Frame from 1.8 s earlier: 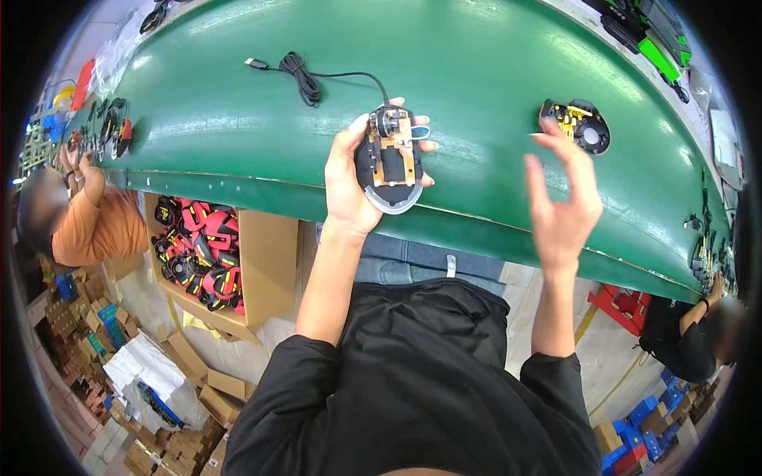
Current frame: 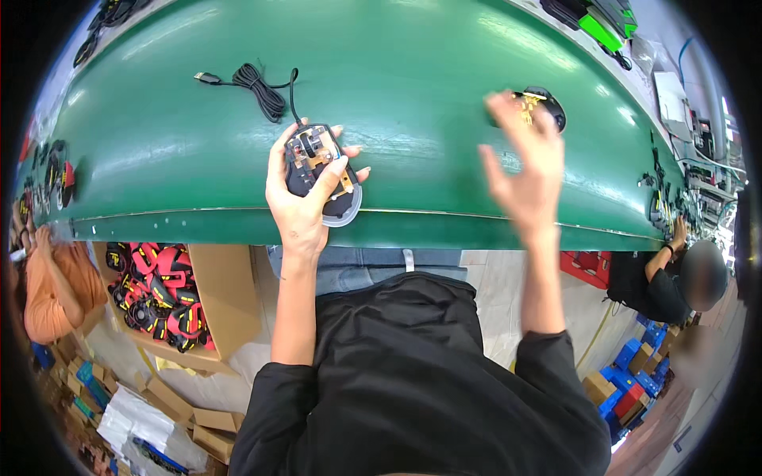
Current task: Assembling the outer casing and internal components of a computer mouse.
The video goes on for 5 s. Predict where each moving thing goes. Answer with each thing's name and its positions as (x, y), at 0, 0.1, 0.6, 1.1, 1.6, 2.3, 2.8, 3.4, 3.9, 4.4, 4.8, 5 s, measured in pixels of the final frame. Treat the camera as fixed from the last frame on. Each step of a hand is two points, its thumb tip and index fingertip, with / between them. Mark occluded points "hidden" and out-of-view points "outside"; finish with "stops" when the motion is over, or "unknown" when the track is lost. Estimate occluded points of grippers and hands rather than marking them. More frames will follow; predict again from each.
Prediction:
wired mouse base with circuit board: (323, 174) (332, 169) (328, 163) (344, 165) (351, 173) (345, 183) (345, 182) (356, 170) (350, 165) (348, 158) (344, 159) (352, 162)
red and black mouse top shell: (536, 112) (537, 112) (470, 140) (448, 157) (432, 178) (296, 206) (293, 190) (308, 197) (322, 175) (318, 166) (315, 171) (319, 180)
left hand: (343, 157)/(312, 119) (351, 157)/(319, 113) (350, 154)/(327, 127) (362, 155)/(344, 124) (372, 167)/(352, 136) (310, 173)/(342, 122) (334, 161)/(341, 123) (311, 158)/(316, 131) (351, 142)/(334, 125) (381, 167)/(328, 115) (386, 186)/(334, 119) (396, 205)/(340, 121)
right hand: (497, 146)/(492, 99) (543, 125)/(544, 77) (484, 124)/(485, 108) (440, 167)/(464, 120) (435, 171)/(452, 126) (350, 184)/(351, 133) (349, 202)/(371, 127) (357, 217)/(378, 153) (374, 191)/(381, 139) (380, 175)/(384, 128) (389, 189)/(403, 130) (374, 206)/(386, 132)

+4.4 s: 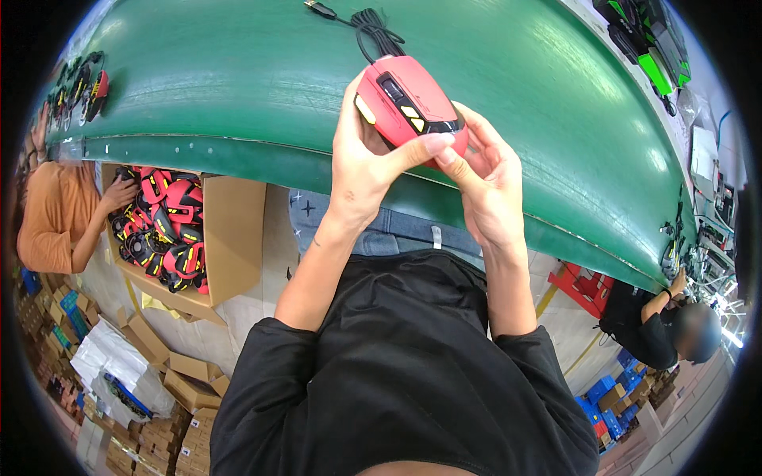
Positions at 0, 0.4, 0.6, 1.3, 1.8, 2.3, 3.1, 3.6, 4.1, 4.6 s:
wired mouse base with circuit board: (408, 121) (405, 122) (414, 128) (424, 126) (434, 130) (440, 134) (465, 155) (610, 189) (610, 191) (625, 201)
red and black mouse top shell: (411, 112) (410, 113) (419, 120) (430, 119) (442, 122) (448, 127) (459, 180) (614, 188) (613, 191) (626, 200)
left hand: (444, 137)/(395, 74) (446, 157)/(404, 79) (452, 177)/(408, 83) (454, 175)/(422, 86) (459, 182)/(420, 82) (455, 186)/(412, 80) (403, 184)/(412, 139) (413, 129)/(423, 118) (387, 120)/(395, 109) unknown
right hand: (438, 145)/(446, 102) (445, 161)/(466, 108) (432, 173)/(449, 106) (459, 153)/(451, 103) (456, 153)/(455, 100) (467, 159)/(456, 105) (456, 191)/(491, 148) (620, 193)/(616, 200) (620, 196)/(628, 201) (469, 133)/(481, 107)

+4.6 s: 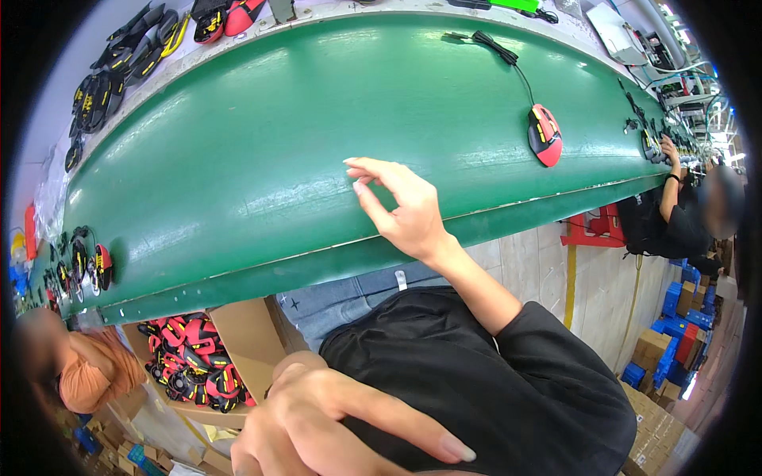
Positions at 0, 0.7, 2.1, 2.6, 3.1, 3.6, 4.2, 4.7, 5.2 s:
wired mouse base with circuit board: (92, 273) (92, 273) (111, 244) (151, 242) (316, 208) (321, 206) (311, 201) (311, 203) (316, 205)
red and black mouse top shell: (104, 265) (104, 265) (150, 188) (445, 105) (408, 121) (408, 121) (408, 121) (408, 121) (411, 134)
right hand: (366, 187)/(359, 162) (367, 184)/(359, 166) (159, 171)/(154, 155) (468, 88)/(461, 87) (347, 183)/(340, 166) (349, 178)/(344, 167) (326, 193)/(324, 185) (347, 218)/(331, 193) (412, 143)/(423, 103)

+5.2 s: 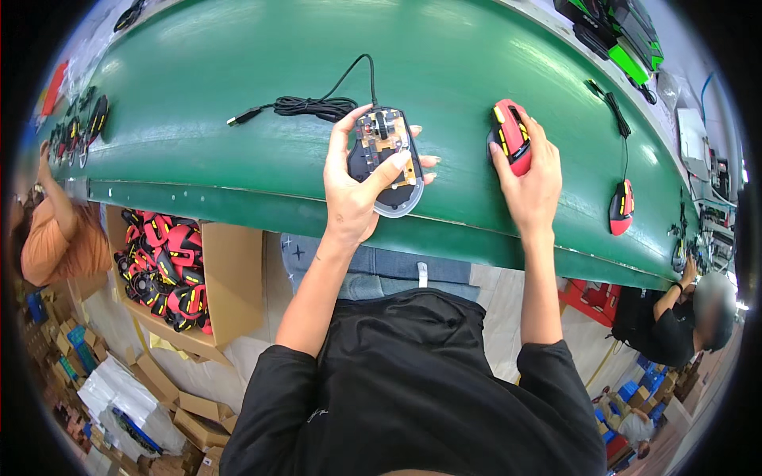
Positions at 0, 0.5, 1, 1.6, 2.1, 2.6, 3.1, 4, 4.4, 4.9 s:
wired mouse base with circuit board: (386, 161) (388, 155) (380, 153) (396, 158) (401, 172) (387, 178) (395, 163) (519, 150) (592, 196) (611, 204)
red and black mouse top shell: (511, 138) (440, 154) (391, 147) (403, 174) (400, 190) (385, 197) (389, 177) (528, 149) (597, 196) (612, 204)
left hand: (404, 151)/(376, 107) (406, 150)/(390, 112) (394, 137)/(398, 110) (401, 162)/(407, 143) (419, 187)/(411, 162) (351, 189)/(367, 151) (339, 177)/(366, 134) (421, 184)/(429, 169) (428, 186)/(438, 177) (207, 144)/(206, 135)
right hand: (499, 145)/(527, 113) (430, 168)/(448, 115) (388, 183)/(398, 129) (410, 199)/(433, 135) (421, 190)/(430, 157) (398, 225)/(418, 175) (409, 221)/(420, 170) (550, 171)/(532, 160) (601, 210)/(604, 214) (510, 201)/(530, 178)

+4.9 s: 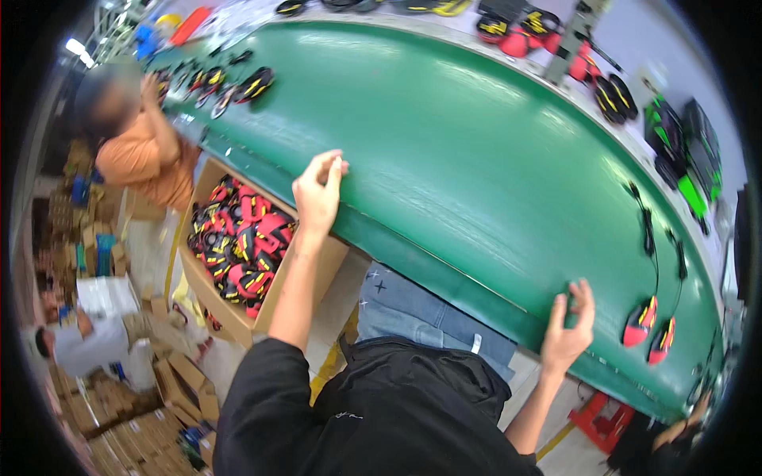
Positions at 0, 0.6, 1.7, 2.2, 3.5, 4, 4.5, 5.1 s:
red and black mouse top shell: (254, 84) (270, 89) (591, 286) (613, 257) (616, 266) stops
wired mouse base with circuit board: (224, 101) (224, 101) hidden (310, 126) (496, 253) (495, 254) (491, 251) (490, 258)
left hand: (338, 160)/(339, 152) (286, 99)/(269, 80) (330, 74)/(339, 63) (309, 120)/(317, 112) (492, 212)/(507, 243) (494, 215)/(506, 238) (477, 208)/(500, 232) (487, 220)/(500, 242)
right hand: (565, 300)/(587, 284) (470, 247)/(473, 219) (564, 289)/(605, 287) (594, 261)/(626, 255) (524, 225)/(522, 191) (510, 221)/(524, 210) (513, 216)/(515, 196) (507, 226)/(510, 217)

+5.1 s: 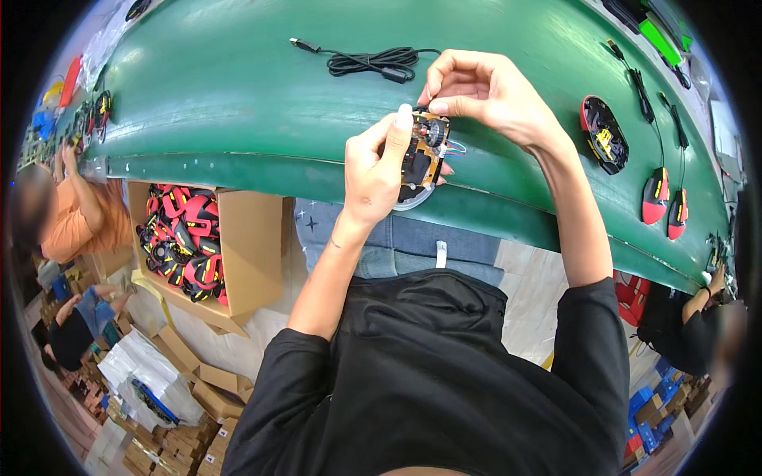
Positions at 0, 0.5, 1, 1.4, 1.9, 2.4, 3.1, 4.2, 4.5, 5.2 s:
red and black mouse top shell: (604, 134) (604, 134) (604, 134) (604, 134) (604, 134) (581, 138) (533, 133) (533, 133) (533, 133) (517, 132)
wired mouse base with circuit board: (418, 157) (410, 149) (404, 146) (388, 138) (384, 137) (393, 139) (399, 133) (376, 125) (379, 135) (391, 135)
left hand: (401, 108)/(435, 129) (372, 96)/(424, 114) (356, 101)/(403, 109) (342, 105)/(386, 105) (398, 116)/(386, 96) (408, 122)/(385, 81) (372, 103)/(384, 77) (401, 117)/(360, 76) (388, 114)/(361, 76) (406, 122)/(385, 85)
right hand: (435, 107)/(436, 95) (459, 143)/(457, 106) (431, 149)/(428, 136) (405, 158)/(411, 134) (470, 153)/(467, 128) (559, 119)/(581, 103) (418, 142)/(432, 114) (407, 164)/(402, 152) (508, 152)/(530, 127) (567, 113)/(532, 99)

